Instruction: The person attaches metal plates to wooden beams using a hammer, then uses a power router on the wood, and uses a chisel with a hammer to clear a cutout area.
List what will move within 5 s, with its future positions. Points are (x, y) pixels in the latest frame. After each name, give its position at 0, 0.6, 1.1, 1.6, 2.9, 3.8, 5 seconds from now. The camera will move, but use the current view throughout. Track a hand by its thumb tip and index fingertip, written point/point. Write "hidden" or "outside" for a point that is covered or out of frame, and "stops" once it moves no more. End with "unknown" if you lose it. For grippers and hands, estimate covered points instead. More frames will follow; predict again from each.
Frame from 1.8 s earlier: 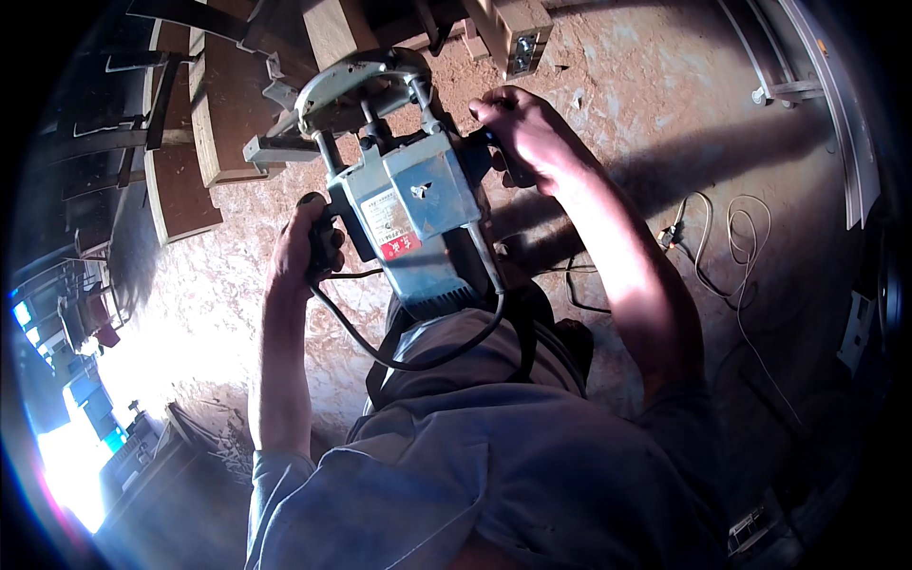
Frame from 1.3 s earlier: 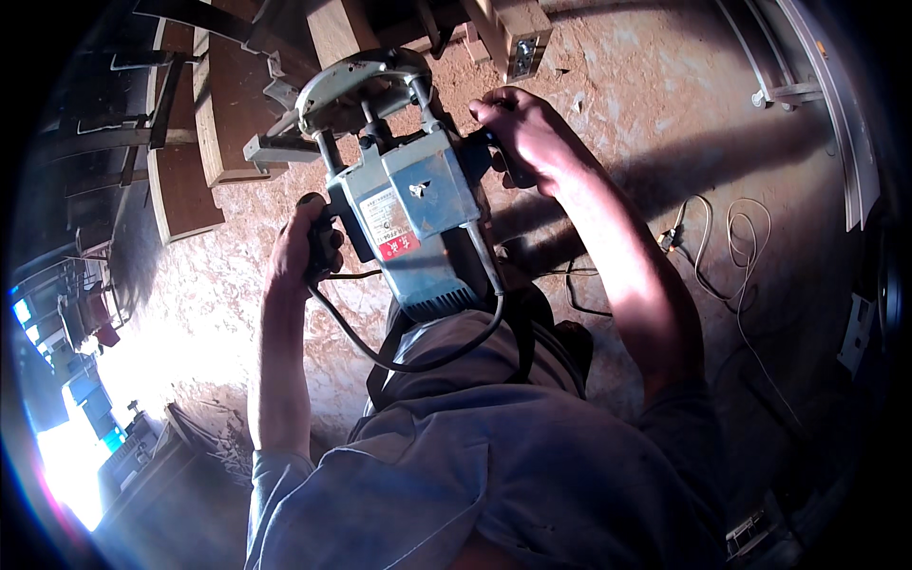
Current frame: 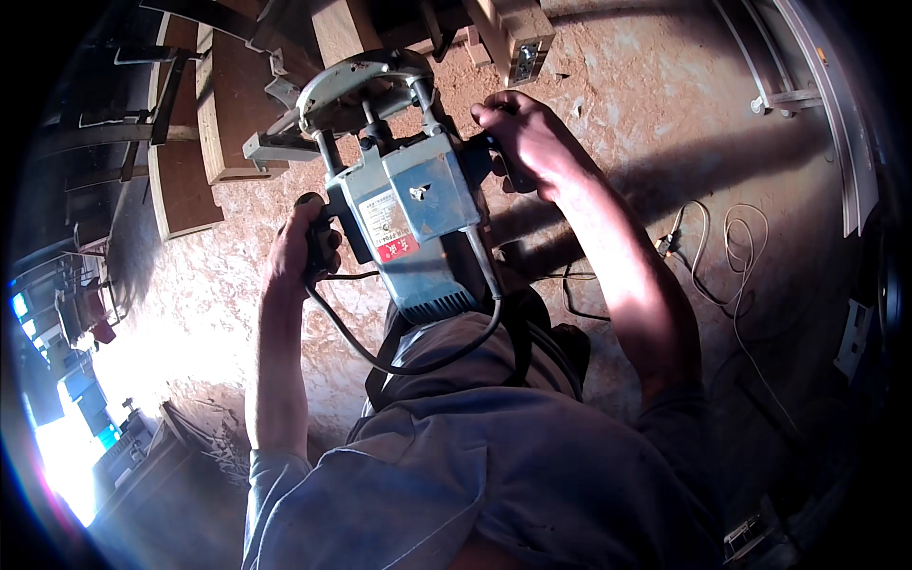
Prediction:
blue plunge router: (405, 201) (419, 228) (452, 289) (448, 296) (351, 239) (344, 230) (340, 233)
left hand: (311, 200)/(324, 212) (321, 220)/(334, 232) (371, 286)/(384, 292) (367, 299)/(379, 300) (284, 235)/(297, 244) (282, 230)/(293, 239) (278, 229)/(289, 238)
right hand: (469, 105)/(485, 104) (479, 135)/(493, 130) (500, 217)/(509, 204) (489, 226)/(499, 212) (386, 168)/(406, 163) (376, 160)/(397, 152) (367, 161)/(386, 155)

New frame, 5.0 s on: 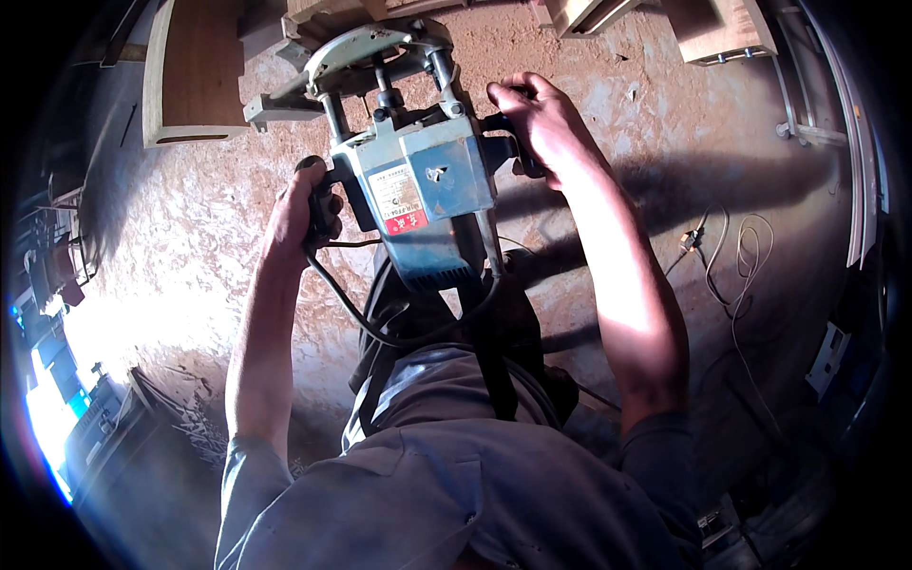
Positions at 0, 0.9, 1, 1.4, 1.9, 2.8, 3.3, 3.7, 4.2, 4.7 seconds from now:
blue plunge router: (415, 178) (411, 179) (411, 179) (407, 178) (403, 180) (400, 182) (395, 179) (390, 181) (382, 182) (373, 180)
left hand: (316, 165)/(327, 179) (317, 165)/(328, 179) (319, 168)/(331, 181) (317, 169)/(329, 187) (316, 172)/(326, 185) (305, 167)/(315, 182) (292, 162)/(310, 178) (285, 163)/(302, 178) (282, 169)/(298, 180) (274, 172)/(294, 180)
right hand: (487, 89)/(498, 90) (486, 87)/(495, 93) (488, 85)/(495, 92) (491, 88)/(497, 97) (489, 90)/(496, 99) (492, 87)/(497, 96) (493, 78)/(495, 90) (493, 77)/(501, 83) (485, 80)/(496, 82) (489, 74)/(503, 73)

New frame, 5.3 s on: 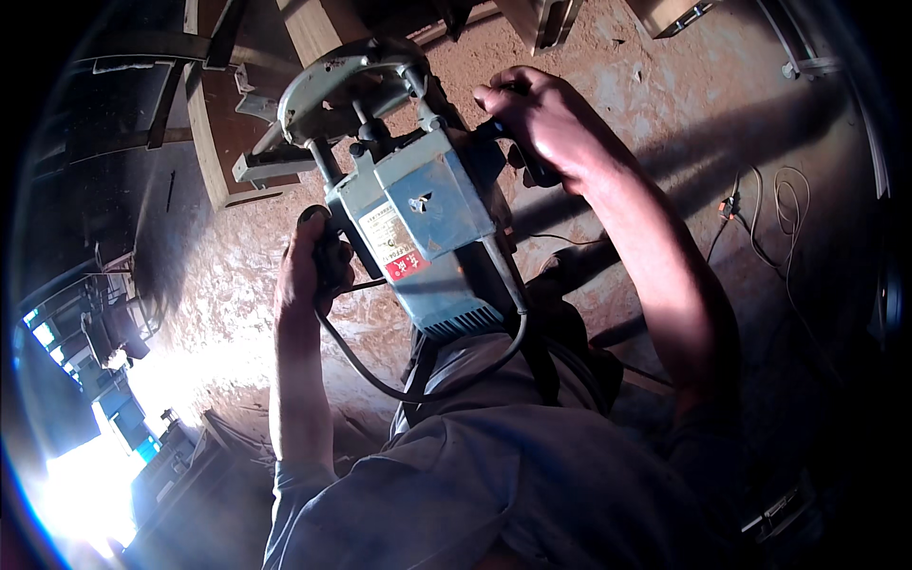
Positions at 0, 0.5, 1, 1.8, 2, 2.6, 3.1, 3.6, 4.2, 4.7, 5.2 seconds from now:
blue plunge router: (402, 209) (402, 210) (402, 206) (467, 308) (452, 307) (433, 300) (409, 265) (400, 258) (394, 254) (393, 256) (387, 254)
left hand: (314, 219)/(341, 217) (316, 218)/(335, 226) (315, 216)/(334, 225) (390, 311)/(400, 313) (380, 309)/(391, 310) (359, 295)/(369, 300) (332, 261)/(345, 268) (327, 256)/(339, 266) (321, 252)/(336, 268) (320, 253)/(333, 263) (316, 250)/(330, 258)
right hand: (471, 95)/(491, 87) (473, 95)/(493, 88) (476, 93)/(498, 87) (509, 224)/(516, 205) (493, 232)/(504, 213) (472, 223)/(480, 208) (454, 189)/(463, 182) (442, 184)/(453, 178) (438, 179)/(448, 176) (434, 179)/(445, 175) (426, 178)/(440, 174)

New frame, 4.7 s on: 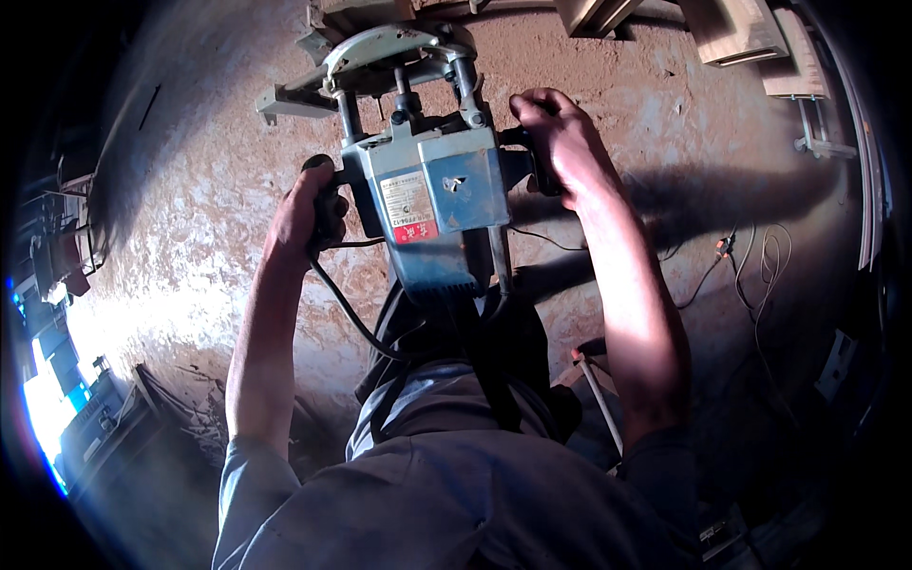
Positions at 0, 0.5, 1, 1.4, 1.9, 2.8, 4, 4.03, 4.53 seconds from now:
blue plunge router: (423, 185) (414, 183) (408, 183) (405, 184) (399, 184) (395, 183) (384, 164) (384, 163) (372, 150)
left hand: (321, 166)/(333, 183) (317, 161)/(329, 178) (314, 160)/(323, 180) (314, 161)/(318, 182) (310, 163)/(322, 179) (308, 162)/(316, 181) (290, 148)/(298, 165) (288, 146)/(299, 164) (275, 139)/(287, 155)
right hand: (514, 100)/(517, 106) (503, 97)/(509, 105) (495, 94)/(502, 99) (492, 92)/(496, 99) (487, 90)/(493, 99) (484, 92)/(491, 100) (491, 58)/(494, 74) (492, 57)/(494, 73) (490, 39)/(493, 59)

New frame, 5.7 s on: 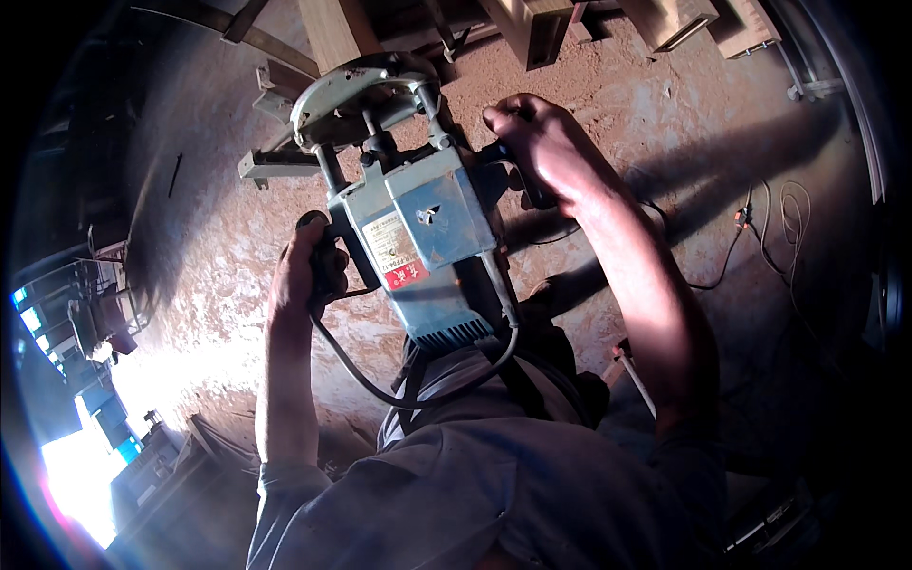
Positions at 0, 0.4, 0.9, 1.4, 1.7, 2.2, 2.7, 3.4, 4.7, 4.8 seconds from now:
blue plunge router: (405, 222) (421, 277) (497, 333) (529, 343) (551, 347) (570, 376) (643, 504) (684, 515) (678, 530) (678, 530)
left hand: (311, 220)/(328, 231) (341, 265)/(358, 271) (409, 302)/(434, 295) (447, 292)/(457, 308) (490, 279)/(489, 295) (554, 284)/(554, 289) (685, 458)/(674, 453) (721, 497)/(719, 486) (740, 481)/(736, 468) (737, 471)/(733, 461)
right hand: (485, 115)/(492, 123) (490, 183)/(505, 161) (582, 334)/(595, 252) (602, 359)/(633, 291) (642, 355)/(645, 331) (619, 408)/(624, 395) (641, 522)/(646, 514) (654, 536)/(652, 531) (619, 500)/(608, 504) (616, 501)/(607, 500)

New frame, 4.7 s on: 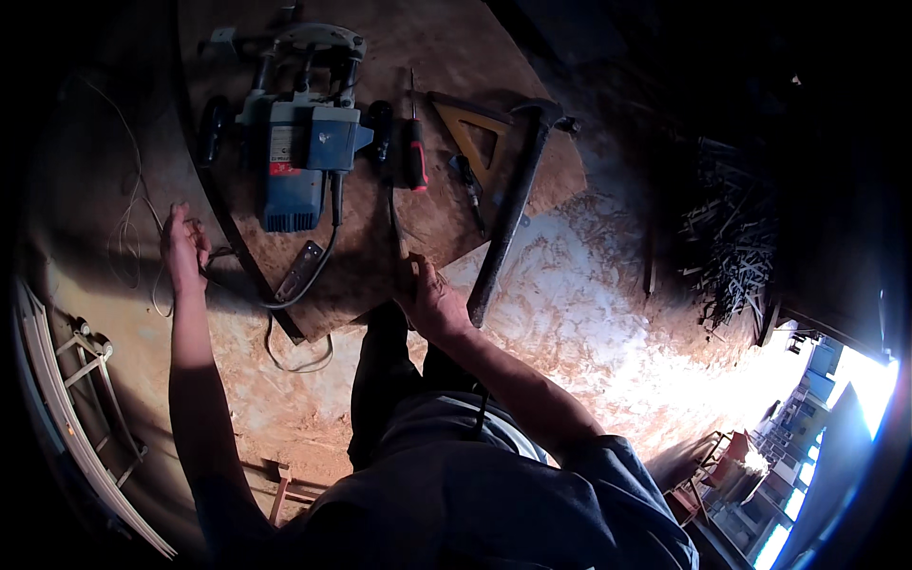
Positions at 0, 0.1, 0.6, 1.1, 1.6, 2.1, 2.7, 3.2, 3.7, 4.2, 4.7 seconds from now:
wooden-handled chisel: (400, 254) (401, 258) (422, 280) (317, 363) (359, 420) (403, 513) (415, 520) (431, 465) (428, 437) (421, 432) (403, 431)
black-handled claw hammer: (514, 199) (514, 199) (514, 199) (510, 189) (488, 134) (582, 148) (410, 268) (385, 349) (371, 344) (362, 338) (360, 322)
left hand: (177, 204)/(192, 204) (187, 229)/(199, 228) (303, 359)/(291, 345) (357, 384)/(352, 374) (347, 459)/(325, 438) (406, 546)/(386, 531) (413, 539)/(414, 538) (415, 477)/(411, 471) (419, 461)/(418, 453) (404, 455)/(405, 446) (393, 461)/(397, 451)
right hand: (396, 294)/(421, 257) (401, 294)/(417, 273) (433, 335)/(438, 344) (465, 318)/(465, 307) (501, 196)/(491, 213) (558, 190)/(568, 188) (333, 404)/(343, 392) (367, 432)/(360, 417) (352, 432)/(350, 419) (327, 429)/(334, 421) (318, 416)/(327, 409)

